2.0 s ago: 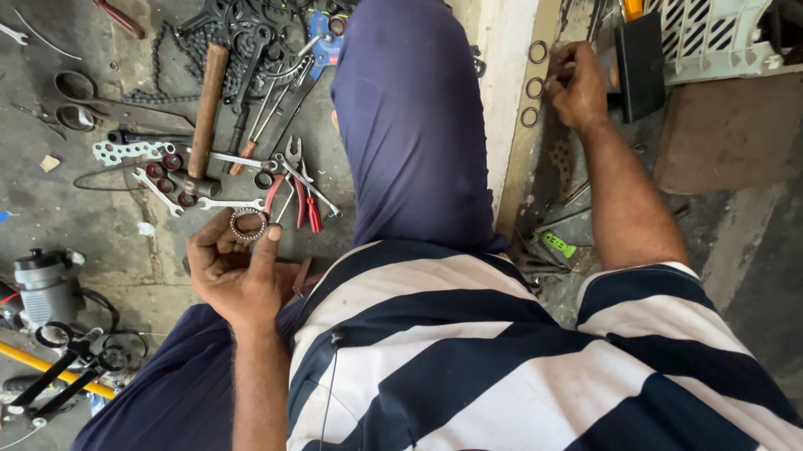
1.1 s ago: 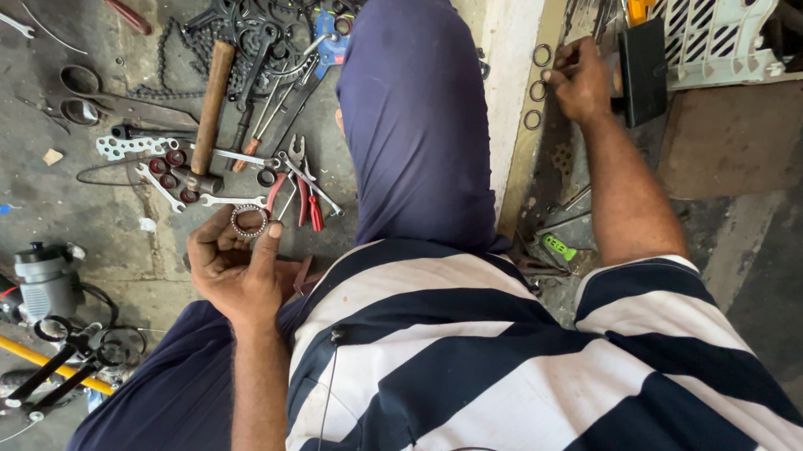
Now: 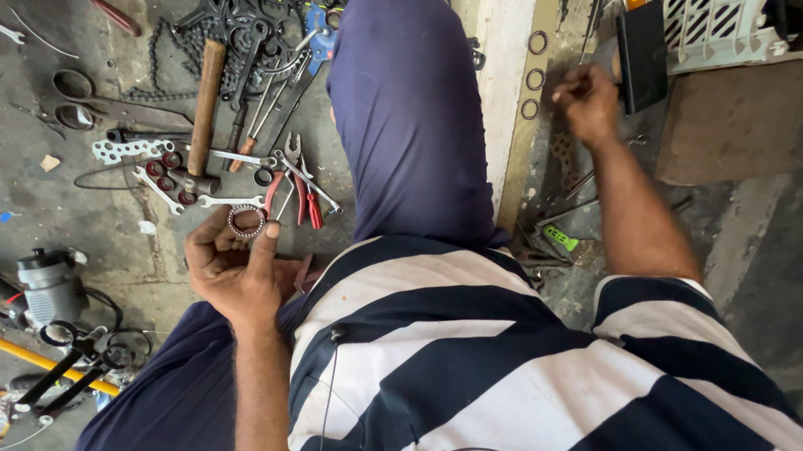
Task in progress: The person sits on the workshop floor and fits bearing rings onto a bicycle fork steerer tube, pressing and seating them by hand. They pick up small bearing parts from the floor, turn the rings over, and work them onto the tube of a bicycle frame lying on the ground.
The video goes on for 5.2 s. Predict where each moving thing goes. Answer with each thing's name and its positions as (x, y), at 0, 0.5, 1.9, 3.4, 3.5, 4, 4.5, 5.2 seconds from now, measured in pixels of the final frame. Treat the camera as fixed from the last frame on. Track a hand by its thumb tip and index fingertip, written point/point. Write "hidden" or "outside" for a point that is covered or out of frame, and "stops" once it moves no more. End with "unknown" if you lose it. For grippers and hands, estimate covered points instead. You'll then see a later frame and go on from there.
caged ball bearing ring: (246, 222) (252, 246) (150, 222) (133, 185) (132, 185) (114, 187) (110, 186) (82, 219)
left hand: (272, 229)/(226, 214) (277, 249)/(228, 233) (180, 231)/(123, 213) (157, 201)/(103, 183) (155, 201)/(101, 182) (141, 201)/(86, 182) (138, 203)/(85, 179) (120, 228)/(57, 216)
right hand: (554, 90)/(567, 72) (533, 117)/(542, 99) (484, 57)/(502, 33) (153, 167)/(157, 128) (153, 168)/(155, 130) (130, 173)/(137, 134) (121, 170)/(125, 134) (445, 4)/outside

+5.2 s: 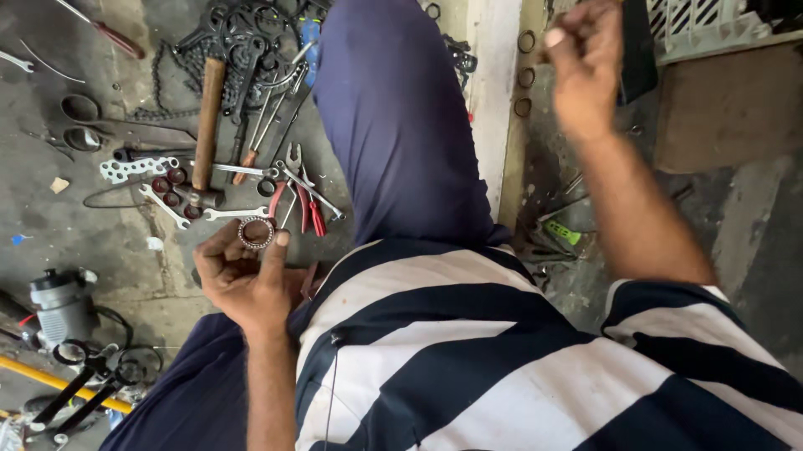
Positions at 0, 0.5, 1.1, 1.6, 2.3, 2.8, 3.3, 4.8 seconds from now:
caged ball bearing ring: (256, 233) (250, 249) (249, 256) (249, 260) (255, 260) (262, 258) (267, 253) (266, 248)
left hand: (283, 239)/(238, 231) (276, 254)/(230, 246) (275, 259)/(230, 253) (276, 263)/(231, 258) (281, 265)/(236, 259) (288, 262)/(243, 255) (292, 258)/(248, 250) (293, 253)/(247, 245)
right hand: (552, 33)/(570, 24) (544, 124)/(528, 106) (547, 132)/(533, 115) (546, 134)/(534, 117) (557, 93)/(559, 77) (555, 66)/(558, 48) (548, 44)/(548, 23) (567, 55)/(559, 25)

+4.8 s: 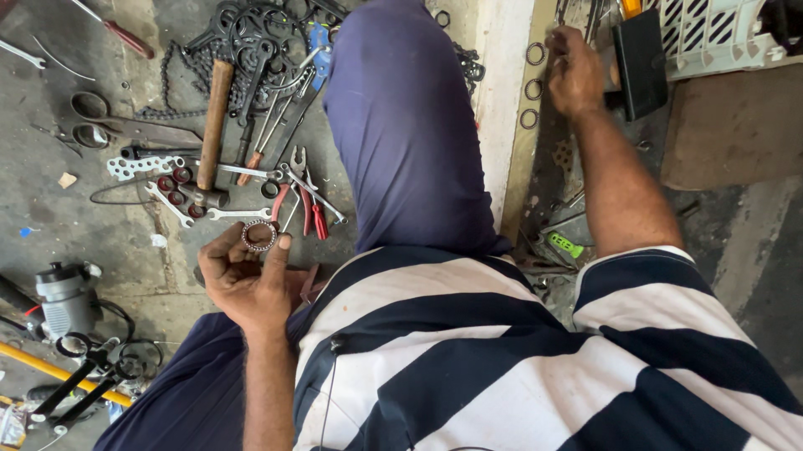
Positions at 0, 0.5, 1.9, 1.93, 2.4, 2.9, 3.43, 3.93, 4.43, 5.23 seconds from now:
caged ball bearing ring: (258, 236) (258, 236) (271, 193) (269, 191) (251, 122) (168, 91) (170, 111) (172, 128) (174, 143) (139, 132)
left hand: (285, 242)/(240, 232) (285, 242)/(240, 234) (287, 220)/(237, 191) (284, 219)/(233, 190) (254, 191)/(146, 144) (141, 203)/(142, 200) outside outside outside outside
right hand: (563, 56)/(556, 26) (568, 84)/(574, 60) (287, 167)/(259, 171) (283, 163)/(259, 170) (261, 105)/(242, 120) (187, 71)/(144, 65) (182, 56)/(153, 56) (158, 62)/(132, 57) (188, 130)/(155, 122) (167, 122)/(118, 108)

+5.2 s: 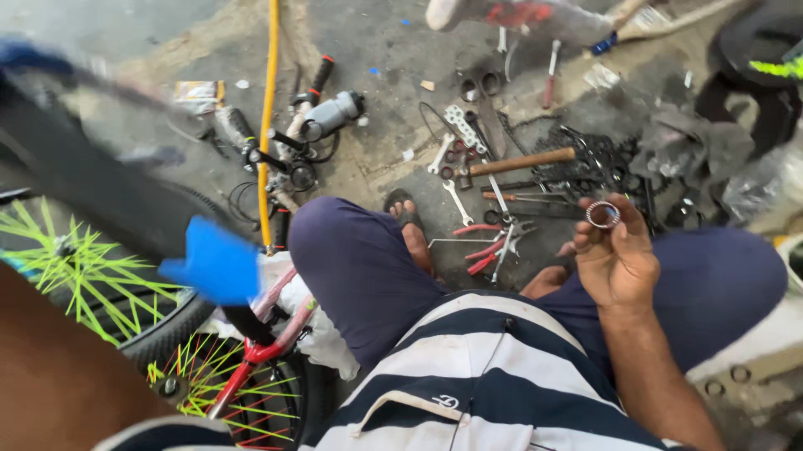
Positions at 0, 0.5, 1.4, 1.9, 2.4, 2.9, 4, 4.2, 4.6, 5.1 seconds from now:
caged ball bearing ring: (604, 214) (674, 194) (662, 155) (646, 150) (701, 161) (792, 215) (697, 204) (695, 203) (687, 199) (626, 195)
blue bicycle fork with black mudguard: (31, 63) (200, 103) (512, 177) (477, 201) (496, 196) (538, 182) (527, 189) (527, 189) (530, 188) (547, 189)
right hand: (624, 230)/(618, 201) (693, 213)/(690, 193) (692, 173)/(677, 130) (678, 165)/(659, 128) (732, 183)/(731, 144) outside (708, 220)/(737, 196) (704, 219)/(733, 195) (689, 216)/(720, 193) (627, 211)/(660, 186)

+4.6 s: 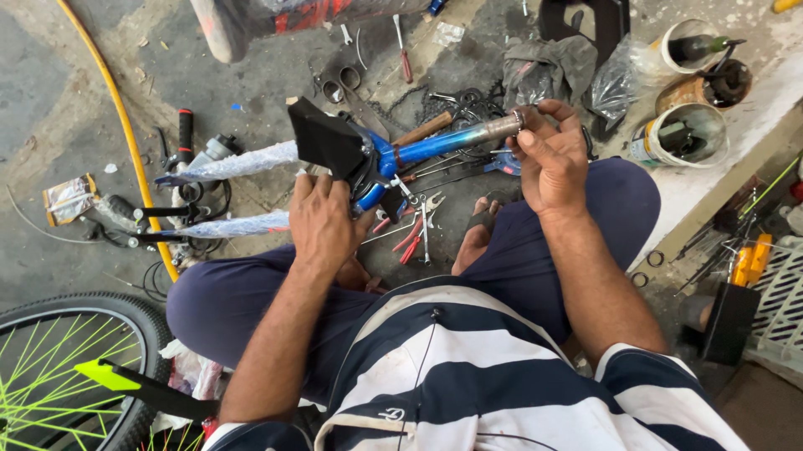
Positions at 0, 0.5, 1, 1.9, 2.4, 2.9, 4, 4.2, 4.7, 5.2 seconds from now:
caged ball bearing ring: (519, 120) (470, 137) (417, 147) hidden hidden hidden hidden hidden hidden hidden
blue bicycle fork with black mudguard: (381, 164) (399, 159) (396, 151) (229, 140) (224, 144) (163, 164) (182, 183) (176, 187) (186, 186) (178, 178)
plastic-wrapped bicycle frame: (295, 13) hidden hidden outside hidden hidden hidden hidden hidden hidden
left hand: (371, 213)/(346, 196) (387, 215)/(362, 194) (388, 211)/(361, 190) (266, 173)/(226, 170) (262, 174)/(222, 177) (207, 189)/(177, 187) (213, 190)/(186, 195) (209, 194)/(184, 201) (213, 187)/(186, 195) (208, 183)/(183, 191)
right hand: (524, 136)/(546, 103) (475, 152)/(497, 117) (428, 159)/(449, 120) (262, 12)/outside unknown

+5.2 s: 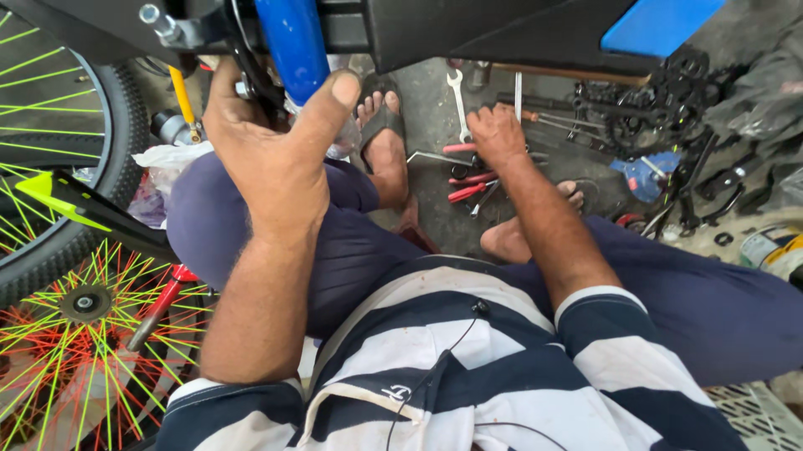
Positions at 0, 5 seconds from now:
right hand: (469, 124)/(473, 120) (655, 353)/(666, 354)

